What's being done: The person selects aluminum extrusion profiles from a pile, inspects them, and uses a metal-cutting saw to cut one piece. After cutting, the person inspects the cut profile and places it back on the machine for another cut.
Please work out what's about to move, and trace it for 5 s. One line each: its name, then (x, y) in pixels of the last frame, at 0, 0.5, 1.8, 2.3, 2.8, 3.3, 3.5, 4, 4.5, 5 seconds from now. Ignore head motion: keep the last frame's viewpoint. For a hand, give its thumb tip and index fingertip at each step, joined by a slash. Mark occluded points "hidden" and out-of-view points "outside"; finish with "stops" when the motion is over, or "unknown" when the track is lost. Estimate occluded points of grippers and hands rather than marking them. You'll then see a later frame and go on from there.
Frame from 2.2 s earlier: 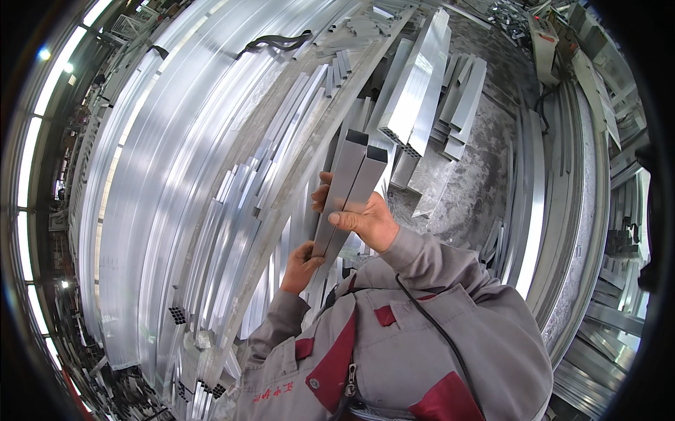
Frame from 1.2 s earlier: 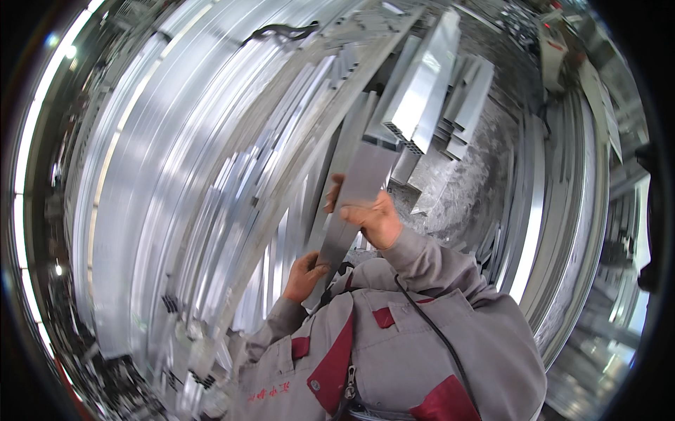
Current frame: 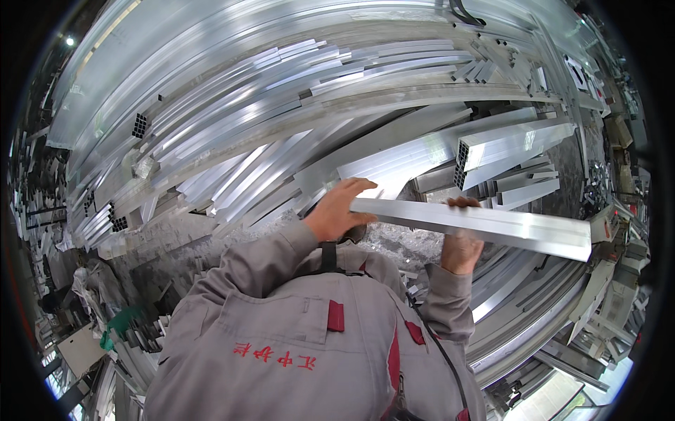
bunch of square aluminum tubes: (459, 221) (464, 263) (399, 246) (400, 206) (373, 157) (379, 177) (375, 180) (374, 174) (372, 183) (377, 180)
square aluminum tube: hidden hidden (382, 75) (374, 72) (341, 139) (364, 168) (365, 171) (367, 163) (366, 172) (370, 167)
left hand: (373, 219)/(373, 189) (259, 117)/(253, 102) (319, 102)/(312, 93) (301, 87)/(305, 95) (238, 191)/(246, 187) (226, 220)/(232, 211) (250, 220)/(254, 210) (352, 182)/(343, 174) (337, 189)/(337, 185) (328, 193)/(323, 184)
right hand: (458, 229)/(471, 198) (497, 281)/(500, 277) (432, 256)/(432, 252) (426, 205)/(429, 199) (408, 138)/(389, 130) (426, 162)/(414, 154) (410, 159)/(405, 157) (390, 159)/(397, 161) (375, 175)/(383, 169) (365, 178)/(381, 170)

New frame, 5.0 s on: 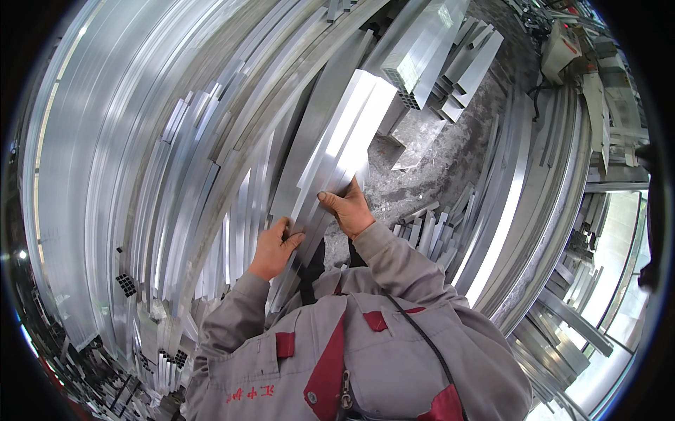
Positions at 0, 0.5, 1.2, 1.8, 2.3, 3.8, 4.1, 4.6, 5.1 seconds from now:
bunch of square aluminum tubes: (333, 184) (339, 194) (326, 188) (348, 214) (347, 222) (377, 181) (367, 186) (355, 192) (387, 190)
square aluminum tube: (317, 179) (332, 190) (316, 187) (343, 212) (344, 219) (364, 182) (352, 191) (339, 196) (370, 195)
short square aluminum tube: hidden hidden hidden (208, 217) (210, 212) (348, 183) (336, 193) (325, 196) (355, 196)
left hand: (301, 233)/(292, 227) (318, 228)/(309, 224) (319, 229)/(306, 226) (229, 190)/(217, 186) (223, 203)/(217, 199) (358, 163)/(346, 155) (344, 168)/(339, 156) (336, 181)/(339, 164) (370, 183)/(369, 167)
right hand: (321, 195)/(330, 170) (343, 192)/(349, 171) (317, 184)/(333, 154) (351, 184)/(368, 167) (353, 195)/(372, 176) (376, 224)/(389, 162) (360, 227)/(389, 167) (353, 237)/(386, 182) (391, 224)/(407, 175)

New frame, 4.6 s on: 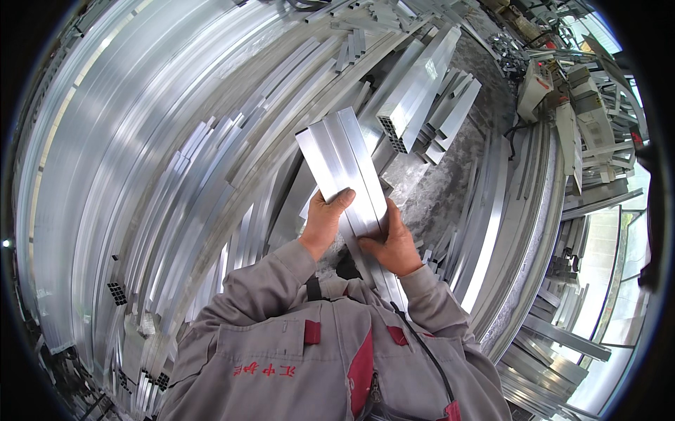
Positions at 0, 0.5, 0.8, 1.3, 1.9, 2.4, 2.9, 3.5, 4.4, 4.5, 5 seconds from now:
bunch of square aluminum tubes: (363, 205) (387, 203) (398, 202) (386, 200) (281, 198) (240, 280) (142, 243) (155, 238) (169, 214) stops
square aluminum tube: (350, 208) (375, 207) (386, 206) (372, 203) (270, 211) (240, 291) (145, 248) (159, 242) hidden hidden hidden
short square aluminum tube: (339, 208) (363, 207) (373, 207) (360, 206) (255, 243) (238, 300) (239, 317) (243, 310) (224, 261) (235, 235) (359, 145)
left hand: (351, 192)/(351, 183) (378, 192)/(376, 184) (391, 199)/(387, 192) (376, 206)/(370, 194) (238, 226)/(249, 215) (219, 290)/(222, 280) (221, 326)/(225, 317) (227, 317)/(230, 311) (207, 256)/(212, 251) (233, 231)/(233, 223) (275, 176)/(263, 163)
right hand: (359, 243)/(385, 200) (390, 233)/(402, 194) (395, 237)/(407, 196) (377, 250)/(385, 201) (299, 225)/(275, 183) (245, 290)/(217, 270) (142, 233)/(126, 246) (158, 243)/(139, 242) (265, 263)/(253, 252) (280, 251)/(272, 239) (363, 194)/(363, 189)

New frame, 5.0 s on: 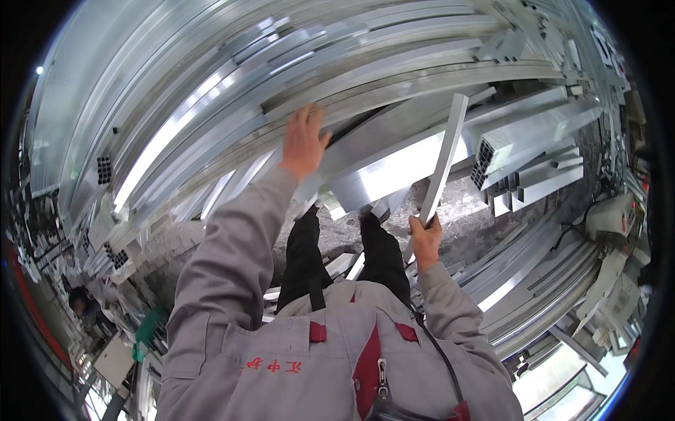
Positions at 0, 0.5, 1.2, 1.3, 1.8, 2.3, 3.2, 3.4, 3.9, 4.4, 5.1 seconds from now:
short square aluminum tube: (445, 160) (465, 164) (441, 132) (427, 127) (222, 122) (186, 119) (161, 116) (164, 113) (173, 111) (193, 109) (235, 124)
long square aluminum tube: hidden (366, 78) (409, 184) (384, 191) (238, 167) (200, 153) (181, 142) (179, 140) (179, 133) (194, 146) (218, 154)
square aluminum tube: hidden hidden hidden hidden hidden (351, 28) (343, 49) (340, 48) (319, 49) (319, 49) (289, 69)
left hand: (326, 134)/(320, 111) (331, 107)/(327, 95) (357, 217)/(351, 191) (368, 203)/(354, 169) (252, 178)/(236, 171) (209, 163)/(186, 154) (192, 146)/(171, 144) (189, 142)/(170, 143) (194, 135)/(172, 135) (207, 147)/(185, 148) (226, 162)/(204, 154)
right hand: (410, 218)/(415, 209) (432, 216)/(435, 212) (390, 186)/(404, 168) (364, 194)/(382, 173) (417, 112)/(411, 88) (433, 24)/(403, 1) (458, 22)/(427, 8) (454, 18)/(423, 4) (353, 82)/(348, 69) (326, 76)/(329, 62) (384, 33)/(379, 23)

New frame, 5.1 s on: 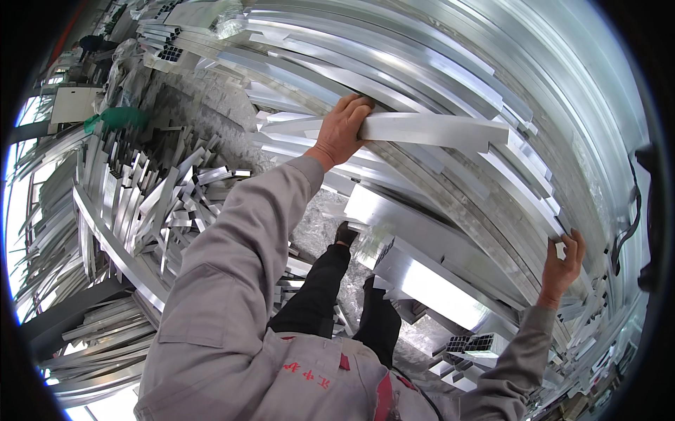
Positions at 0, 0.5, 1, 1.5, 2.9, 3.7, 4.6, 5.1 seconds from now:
short square aluminum tube: (422, 132) (415, 120) (407, 118) (391, 141) (463, 336) (485, 390) (468, 417) outside
long square aluminum tube: (378, 125) (370, 115) (359, 113) (349, 136) (441, 351) (463, 397) (451, 414) (430, 402)
square aluminum tube: (496, 163) (520, 161) (565, 190) (597, 315) (487, 345) (497, 404) (544, 360) (564, 326)
left hand: (370, 137)/(372, 110) (367, 131)/(364, 107) (360, 130)/(353, 103) (342, 156)/(339, 129) (405, 357)/(407, 324) (427, 366)/(446, 351) (533, 351)/(522, 342) (638, 283)/(627, 296)
right hand: (556, 241)/(565, 238) (595, 223)/(586, 210) (619, 283)/(616, 268) unknown

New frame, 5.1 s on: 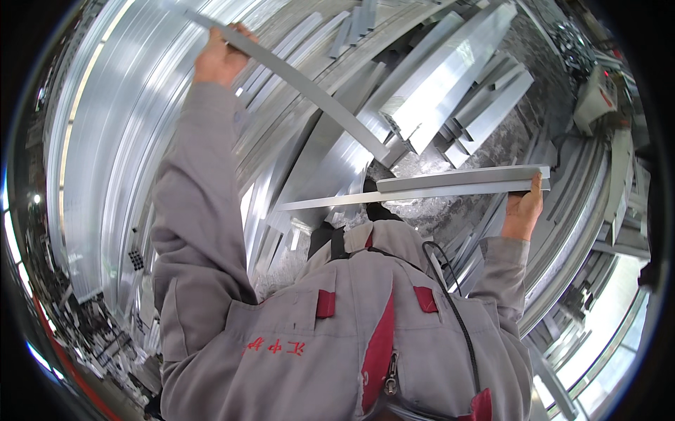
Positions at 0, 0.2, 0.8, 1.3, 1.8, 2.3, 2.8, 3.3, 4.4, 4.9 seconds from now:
short square aluminum tube: (464, 178) (465, 181) (457, 173) (459, 166) (430, 172) (359, 273) (397, 301) (434, 259) (439, 267) (424, 260)
long square aluminum tube: (422, 193) (423, 193) (416, 189) (416, 186) (398, 197) (341, 298) (376, 326) (447, 323) (429, 288) (415, 282)
square aluminum tube: (290, 76) (288, 65) (254, 67) (241, 92) (252, 98) (278, 195) (345, 215) (419, 253) (427, 261) (410, 254)
left hand: (214, 26)/(234, 26) (203, 41)/(222, 34) (198, 61)/(201, 54) (192, 69)/(197, 67) (261, 130)/(273, 116) (280, 257)/(305, 224) (318, 282)/(332, 249) (363, 280)/(365, 261) (373, 283)/(376, 273) (358, 282)/(369, 262)
right hand: (540, 174)/(533, 167) (541, 182)/(535, 175) (532, 168)/(525, 162) (529, 156)/(522, 150) (513, 147)/(503, 137) (427, 247)/(413, 210) (459, 290)/(449, 249) (495, 299)/(489, 268) (497, 307)/(493, 277) (480, 302)/(473, 268)

